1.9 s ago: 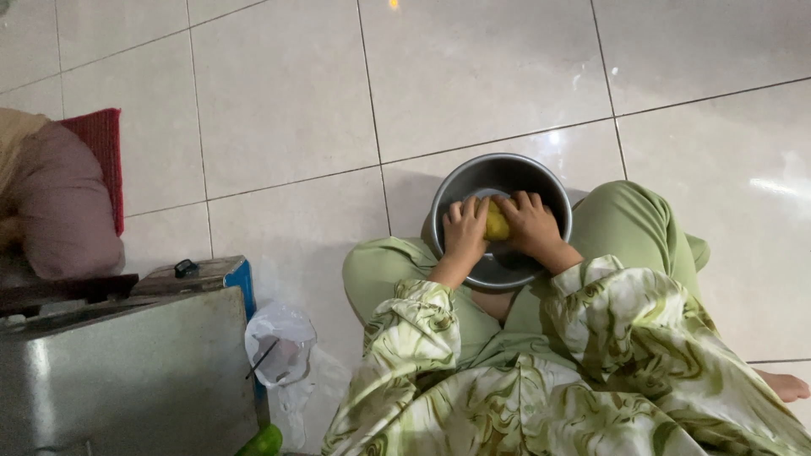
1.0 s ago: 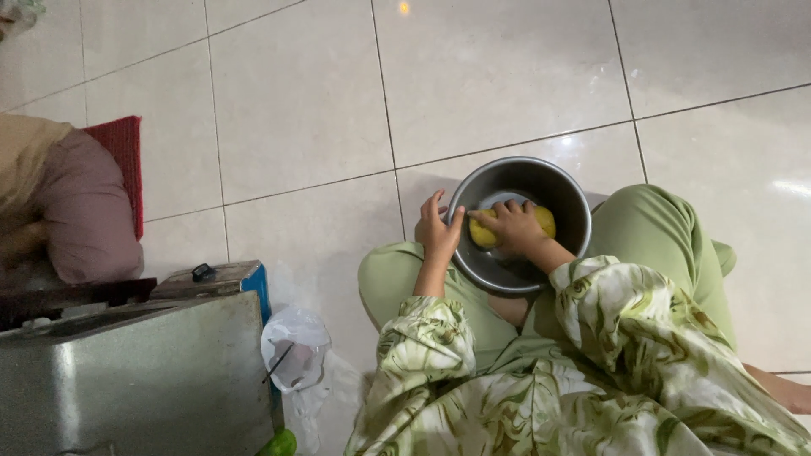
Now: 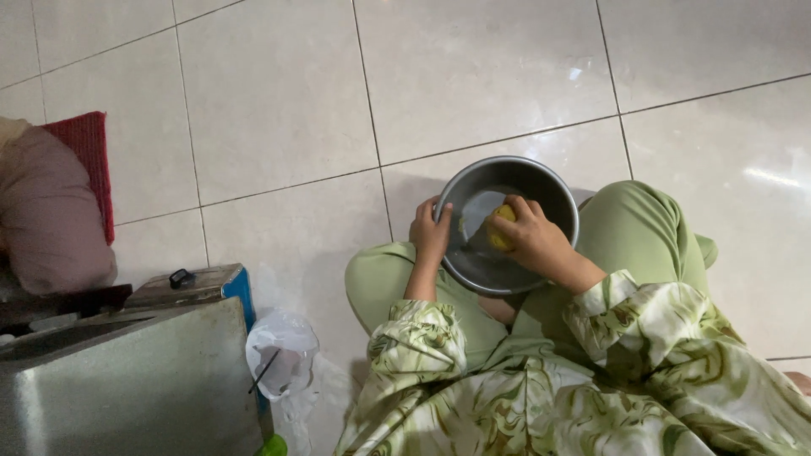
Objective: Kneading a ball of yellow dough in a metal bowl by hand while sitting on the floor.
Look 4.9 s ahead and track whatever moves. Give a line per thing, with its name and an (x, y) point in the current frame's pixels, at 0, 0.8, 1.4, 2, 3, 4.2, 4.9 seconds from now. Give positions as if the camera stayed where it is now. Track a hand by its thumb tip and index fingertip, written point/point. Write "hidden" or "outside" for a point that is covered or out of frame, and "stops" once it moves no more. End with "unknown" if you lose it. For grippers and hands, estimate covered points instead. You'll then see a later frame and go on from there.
yellow dough ball: (504, 227) (502, 228) (502, 238) (499, 244) (503, 224) (490, 240) (501, 244)
round metal bowl: (506, 225) (509, 234) (509, 232) (511, 242) stops
left hand: (449, 206)/(440, 201) (445, 225)/(449, 188) (447, 229)/(447, 191) (448, 227)/(457, 190) stops
right hand: (510, 255)/(493, 224) (505, 257)/(485, 219) (486, 257)/(472, 222) (498, 269)/(472, 227) (495, 241)/(474, 208) (493, 258)/(475, 218) (483, 259)/(458, 236)

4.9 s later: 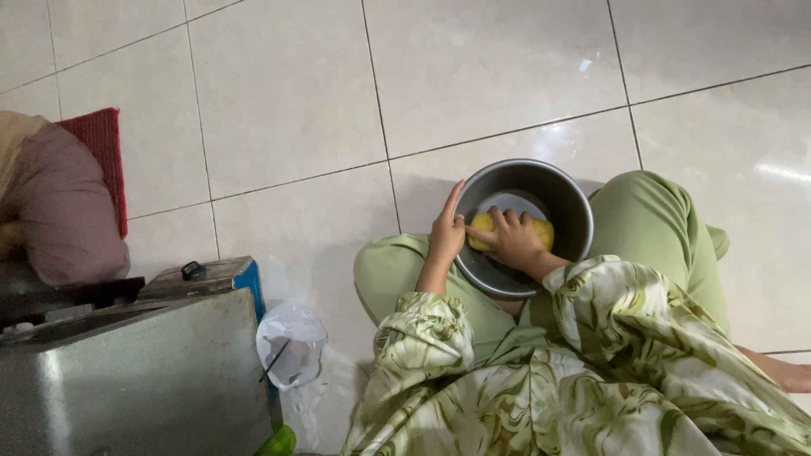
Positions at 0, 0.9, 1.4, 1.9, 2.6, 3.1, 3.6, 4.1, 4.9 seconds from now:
right hand: (491, 248)/(466, 225) (510, 256)/(505, 223) (513, 253)/(508, 225) (512, 257)/(505, 228) (510, 254)/(500, 205) (511, 244)/(486, 214) (504, 246)/(482, 206) (506, 262)/(491, 220) (506, 243)/(485, 203)

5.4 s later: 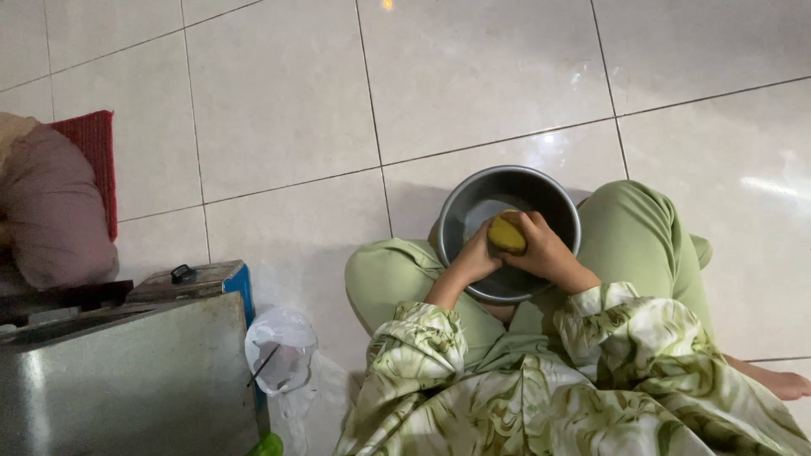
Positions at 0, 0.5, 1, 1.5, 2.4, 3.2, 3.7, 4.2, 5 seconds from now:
left hand: (498, 262)/(498, 216) (491, 261)/(506, 215) (478, 227)/(468, 219) (489, 218)/(476, 201) (482, 251)/(491, 218) (484, 258)/(493, 224) (485, 260)/(491, 226) (492, 257)/(494, 221) (485, 250)/(487, 211)
right hand: (505, 259)/(505, 211) (504, 269)/(501, 229) (499, 245)/(501, 215) (515, 254)/(504, 205) (526, 249)/(512, 220) (515, 265)/(510, 222) (509, 265)/(507, 224) (518, 262)/(513, 221) (515, 240)/(504, 208)

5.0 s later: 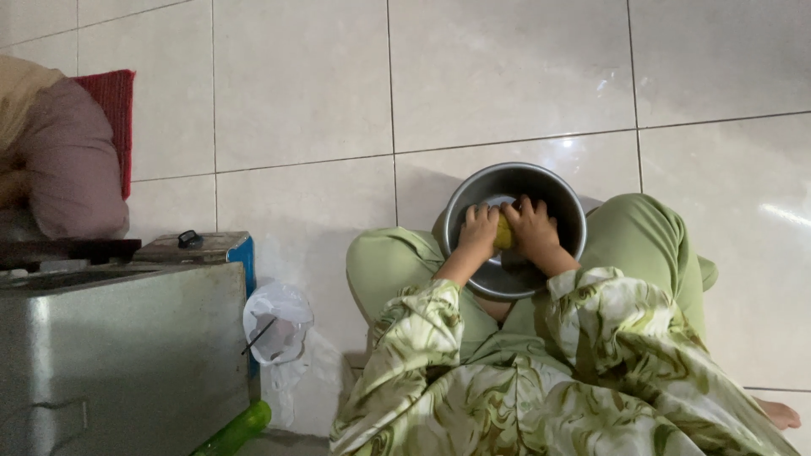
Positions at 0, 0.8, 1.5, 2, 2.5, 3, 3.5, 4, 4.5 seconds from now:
yellow dough ball: (503, 231) (516, 227) (521, 220) (516, 214) (524, 217) (511, 225) (504, 223) (511, 235) (511, 228)
left hand: (487, 248)/(494, 209) (517, 246)/(536, 229) (526, 250)/(544, 226) (520, 236)/(532, 215) (536, 236)/(546, 214) (488, 251)/(497, 205) (487, 246)/(495, 205) (455, 195)/(454, 174) (455, 199)/(456, 180)
right hand: (518, 241)/(511, 208) (552, 189)/(558, 176) (548, 198)/(554, 179) (549, 195)/(555, 178) (551, 194)/(555, 179) (520, 227)/(521, 191) (508, 250)/(508, 201) (469, 260)/(464, 233) (462, 222)/(473, 217)

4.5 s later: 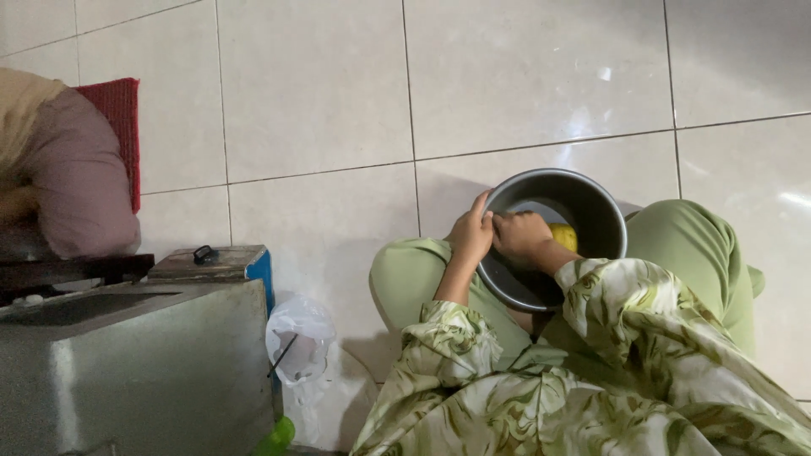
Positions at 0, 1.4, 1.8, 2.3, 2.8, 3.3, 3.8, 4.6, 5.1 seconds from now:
yellow dough ball: (547, 239) (532, 249) (526, 229) (539, 223) (539, 235) (525, 233) (527, 228) (537, 225) (556, 236)
left hand: (491, 213)/(492, 193) (488, 222)/(486, 198) (485, 222)/(485, 197) (488, 222)/(485, 195) (484, 224)/(482, 197) (490, 224)/(488, 195) (485, 226)/(481, 197) (488, 226)/(485, 200) (523, 252)/(537, 209)
right hand: (495, 234)/(506, 228) (518, 273)/(502, 235) (506, 233)/(517, 197) (522, 244)/(517, 208) (506, 241)/(513, 214) (523, 254)/(520, 212) (507, 225)/(519, 192) (532, 247)/(540, 212) (555, 263)/(559, 220)

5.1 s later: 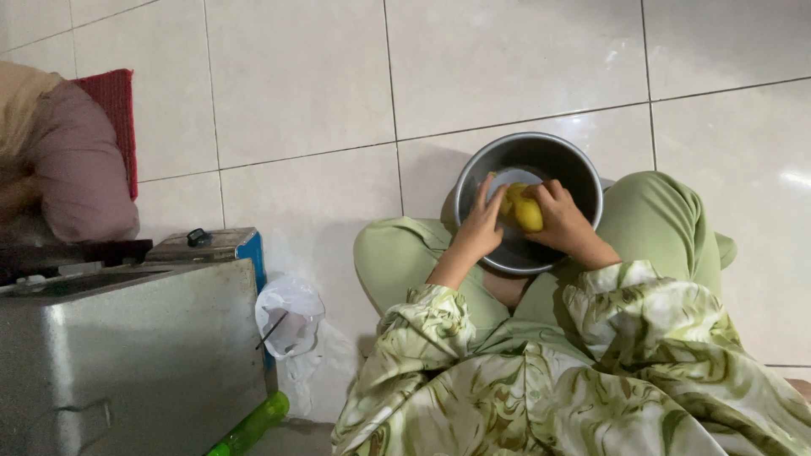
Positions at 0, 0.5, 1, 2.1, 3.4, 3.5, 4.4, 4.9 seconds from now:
left hand: (496, 227)/(507, 184) (513, 226)/(513, 178) (532, 217)/(530, 177) (530, 226)/(542, 202) (535, 205)/(541, 189) (533, 206)/(543, 188) (509, 194)/(547, 178) (500, 204)/(536, 194)
right hand: (525, 236)/(526, 194) (525, 227)/(530, 180) (546, 212)/(552, 172) (568, 177)/(582, 150) (572, 171)/(585, 151) (570, 171)/(583, 151) (566, 173)/(583, 153) (568, 172)/(578, 156)

